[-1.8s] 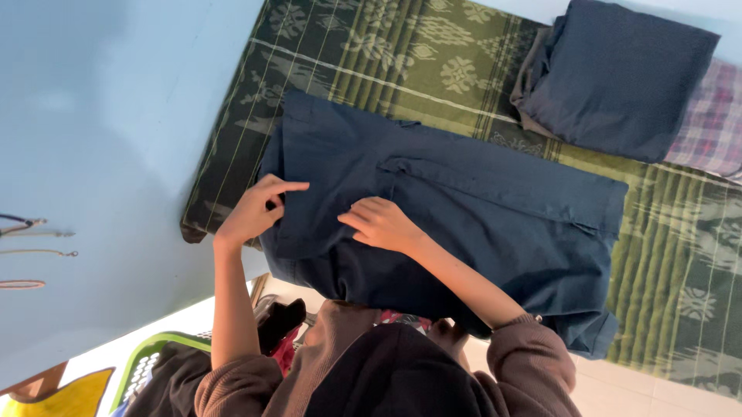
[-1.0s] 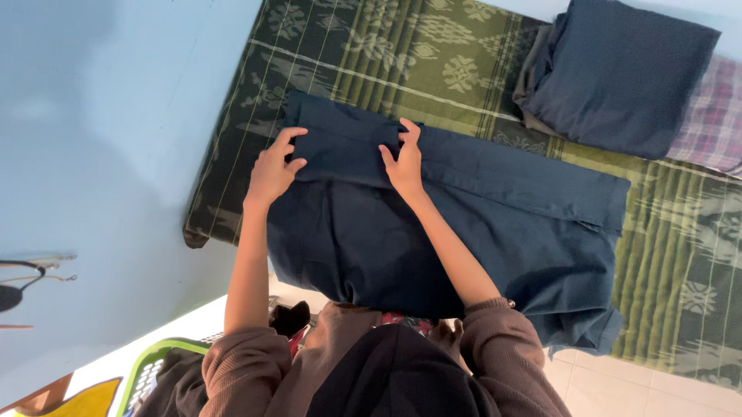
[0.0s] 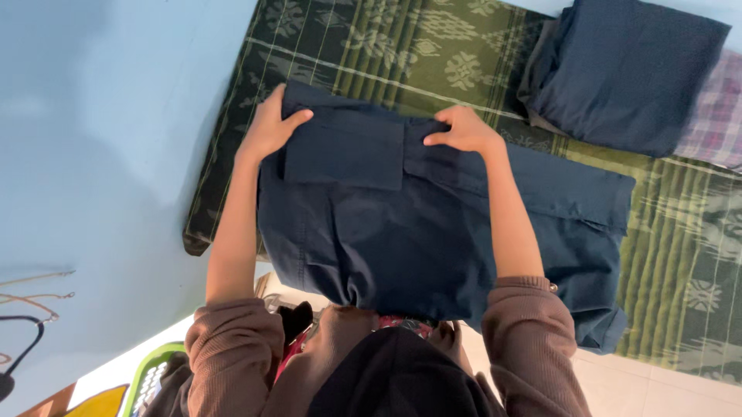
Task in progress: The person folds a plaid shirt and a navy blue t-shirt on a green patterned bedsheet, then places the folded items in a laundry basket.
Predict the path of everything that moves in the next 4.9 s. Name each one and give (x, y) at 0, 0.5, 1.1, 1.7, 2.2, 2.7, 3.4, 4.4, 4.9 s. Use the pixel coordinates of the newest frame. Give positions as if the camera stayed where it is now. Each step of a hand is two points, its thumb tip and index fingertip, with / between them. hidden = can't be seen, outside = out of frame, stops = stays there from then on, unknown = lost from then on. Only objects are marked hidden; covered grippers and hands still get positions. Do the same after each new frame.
navy blue shirt: (438, 220) (433, 212) (435, 214) (442, 210) (440, 209) (440, 209) (417, 225) (418, 231) (429, 224)
left hand: (309, 114)/(290, 87) (360, 144)/(359, 99) (366, 160)/(391, 130) (396, 161)/(404, 126) (460, 150)/(464, 120) (293, 189)/(269, 168) (259, 268)/(211, 230) (269, 277)/(249, 220) (284, 257)/(211, 190)
right hand: (424, 140)/(447, 127) (458, 176)/(461, 132) (587, 182)/(630, 184) (613, 159)/(628, 155) (564, 167)/(588, 145) (437, 184)/(436, 158) (332, 191)/(315, 169) (330, 195)/(320, 171) (339, 181)/(329, 166)

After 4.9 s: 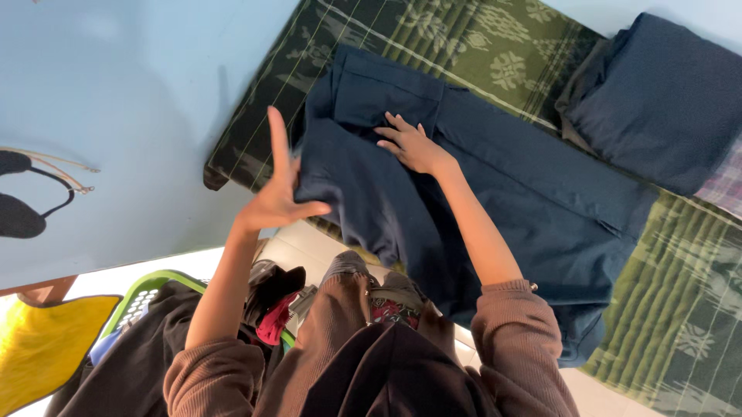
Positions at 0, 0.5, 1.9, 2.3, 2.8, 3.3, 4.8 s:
navy blue shirt: (464, 203) (467, 204) (463, 192) (459, 197) (471, 204) (464, 210) (480, 226)
left hand: (322, 195)/(270, 108) (314, 172)/(286, 107) (301, 191)/(282, 137) (313, 183)/(312, 135) (439, 236)/(445, 228) (398, 284)/(400, 268) (434, 314)/(440, 316)
right hand: (381, 142)/(374, 126) (359, 233)/(355, 230) (411, 217)/(419, 185) (461, 267)/(461, 236) (511, 308)/(519, 283) (640, 403)/(639, 387) (470, 352)/(503, 315)

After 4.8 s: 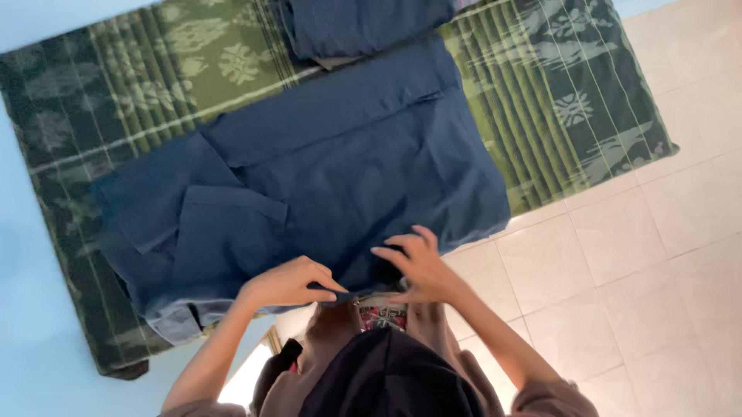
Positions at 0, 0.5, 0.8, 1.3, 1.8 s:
navy blue shirt: (311, 197) (271, 196) (263, 204) (258, 182) (273, 179)
left hand: (330, 299)/(341, 293) (283, 311)/(289, 302) (277, 320)/(284, 311) (235, 239)/(229, 233) (259, 217)/(250, 212)
right hand: (388, 294)/(378, 247) (407, 249)/(402, 244) (440, 228)/(431, 227) (452, 146)/(452, 130) (445, 136)/(452, 108)

